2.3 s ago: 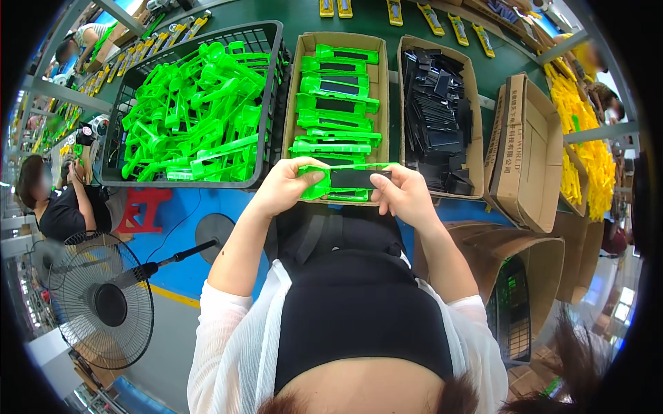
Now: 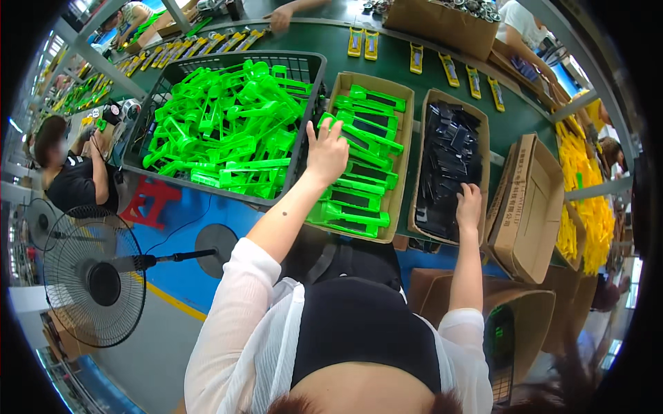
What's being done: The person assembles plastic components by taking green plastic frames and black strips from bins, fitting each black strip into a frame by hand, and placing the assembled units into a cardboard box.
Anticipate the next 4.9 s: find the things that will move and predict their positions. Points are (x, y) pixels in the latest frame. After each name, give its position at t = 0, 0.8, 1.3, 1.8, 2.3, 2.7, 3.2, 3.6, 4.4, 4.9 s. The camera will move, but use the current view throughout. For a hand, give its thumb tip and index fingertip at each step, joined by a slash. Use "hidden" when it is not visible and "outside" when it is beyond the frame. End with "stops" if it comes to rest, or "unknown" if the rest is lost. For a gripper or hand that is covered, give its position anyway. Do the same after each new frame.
green plastic frame: hidden hidden (234, 110) (257, 133) (251, 142) (300, 150) (354, 159) (356, 168) (350, 174) (341, 162)
black strip: hidden (476, 177) (424, 193) (411, 201) (402, 201) (386, 202) (377, 178) (376, 195) (376, 192) (369, 175)
left hand: (345, 148)/(339, 146) (262, 140)/(269, 128) (223, 128)/(216, 117) (230, 155)/(237, 137) (239, 158)/(239, 154) (250, 177)/(280, 169) (341, 184)/(356, 168) (333, 188)/(352, 181) (329, 197)/(349, 185) (319, 185)/(344, 173)
right hand: (459, 194)/(462, 184) (471, 192)/(473, 190) (428, 205)/(430, 208) (423, 204)/(420, 209) (415, 205)/(412, 209) (409, 204)/(403, 209) (370, 201)/(394, 177) (406, 194)/(395, 191) (394, 191)/(399, 186) (374, 186)/(381, 181)

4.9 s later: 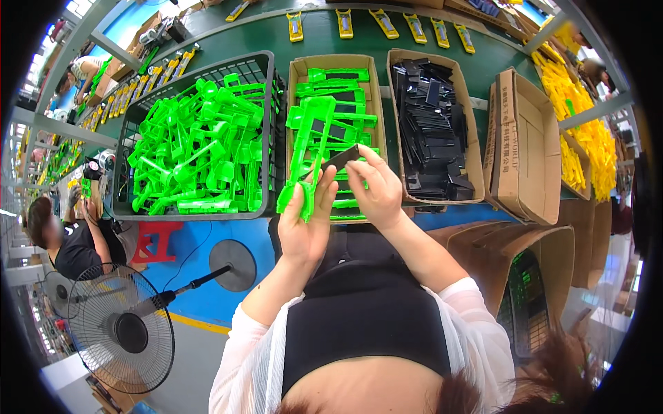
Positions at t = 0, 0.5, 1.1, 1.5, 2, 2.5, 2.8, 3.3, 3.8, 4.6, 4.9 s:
green plastic frame: (308, 155) (355, 159) (336, 185) (339, 191) (346, 193) (352, 202) (337, 159) (343, 158) stops
black strip: (341, 159) (348, 178) (348, 184) (348, 189) (348, 191) (360, 200) (341, 160) (348, 156) stops
left hand: (292, 185)/(314, 165) (333, 191)/(338, 175) (317, 192)/(319, 181) (320, 193)/(324, 189) (328, 197)/(328, 193) (351, 202)/(340, 198) (329, 151)/(323, 118) (293, 143)/(282, 121) (246, 142)/(237, 142) (225, 148)/(219, 148) (238, 163)/(231, 149)
right hand: (351, 168)/(356, 162) (369, 180)/(364, 183) (368, 179)/(376, 190) (365, 185)/(378, 197) (365, 186)/(379, 192) (353, 211)/(366, 188) (395, 190)/(397, 188) (417, 174)/(418, 178) (431, 171)/(433, 176) (426, 172)/(428, 176) (417, 170)/(420, 173)

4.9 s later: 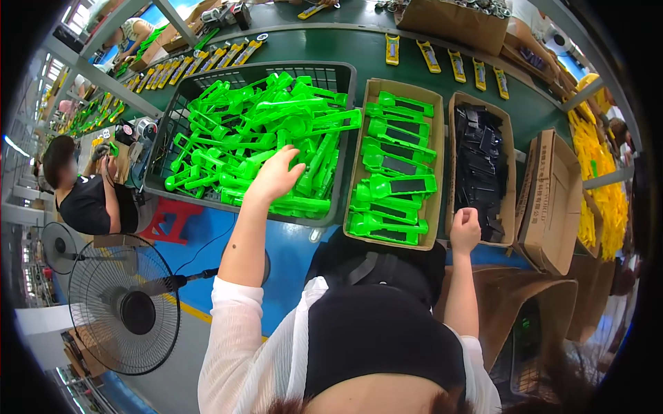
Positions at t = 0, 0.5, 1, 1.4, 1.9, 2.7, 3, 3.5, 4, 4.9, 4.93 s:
green plastic frame: hidden hidden (267, 147) (360, 184) (382, 202) (467, 216) (464, 216) (411, 227) (404, 231) (412, 239) (412, 239)
black strip: hidden hidden hidden (481, 225) (479, 231) (439, 227) (431, 215) (422, 231) (412, 232) (415, 240) (415, 240)
left hand: (304, 167)/(296, 150) (283, 150)/(271, 145) (250, 133)/(267, 143) (331, 168)/(363, 180) (357, 205)/(366, 197) (436, 226)/(441, 228) (431, 227)/(439, 220) (386, 220)/(393, 215) (389, 226)/(394, 224) (406, 242)/(397, 236) (408, 243)/(399, 236)
right hand: (461, 210)/(462, 213) (456, 215)/(457, 217) (446, 208)/(447, 212) (487, 234)/(488, 243) (482, 236)/(486, 241) (454, 206)/(446, 203) (451, 229)/(442, 227) (442, 238)/(441, 248) (429, 236)/(434, 249) (411, 249)/(425, 236) (409, 249)/(427, 234)

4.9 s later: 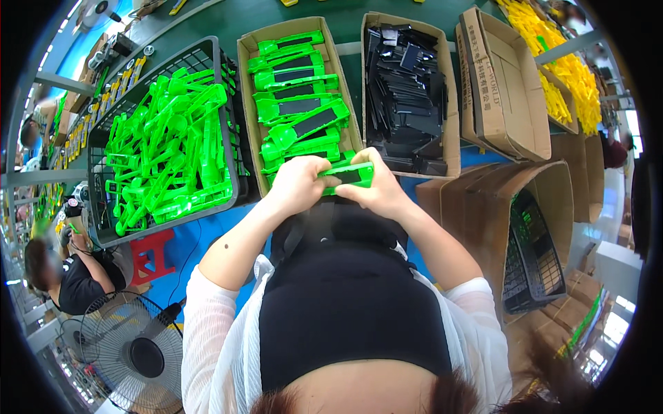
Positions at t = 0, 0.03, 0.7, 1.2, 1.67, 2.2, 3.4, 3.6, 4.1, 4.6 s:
green plastic frame: (337, 177) (336, 177) (298, 111) (310, 133) stops
black strip: (346, 176) (345, 176) (302, 108) (317, 132) stops
green plastic frame: (202, 108) (202, 108) (202, 108) (200, 106) (203, 80) (327, 140) (320, 168) (322, 167) (333, 165) (310, 129)
black strip: hidden hidden hidden (440, 112) (369, 138) (335, 154) (332, 164) (333, 163) (338, 164) (314, 129)
left hand: (335, 183)/(323, 180) (336, 182)/(324, 180) (289, 124)/(288, 99) (194, 112)/(194, 97) (200, 99)/(209, 99) (311, 166)/(312, 141) (305, 171)/(309, 165) (306, 173)/(312, 167) (329, 171)/(314, 173) (308, 144)/(293, 112)
right hand: (340, 188)/(355, 167) (339, 189)/(355, 164) (425, 133)/(430, 121) (432, 121)/(433, 124) (371, 139)/(374, 133) (355, 157)/(356, 163) (347, 159)/(365, 165) (350, 158)/(374, 156) (346, 163)/(364, 157) (376, 128)/(381, 123)

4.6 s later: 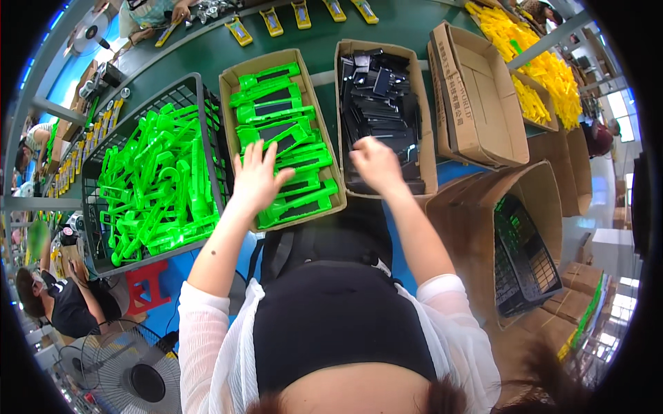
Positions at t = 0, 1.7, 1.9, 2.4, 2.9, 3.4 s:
green plastic frame: (293, 160) (280, 144) stops
black strip: (297, 160) (285, 145) stops
green plastic frame: hidden (146, 172) (153, 164) (250, 161) (309, 163) (296, 199)
black strip: hidden (402, 166) (352, 158) (323, 197) (316, 188) (310, 198)
left hand: (292, 175)/(276, 144) (136, 194)/(130, 192) (157, 199)/(148, 192) (240, 197)/(251, 186) (293, 194)/(301, 188) (277, 205)/(280, 197)
right hand: (356, 155)/(361, 149) (407, 147)/(408, 145) (356, 167)/(358, 157) (331, 205)/(334, 194) (314, 184)/(319, 177) (330, 193)/(346, 206)

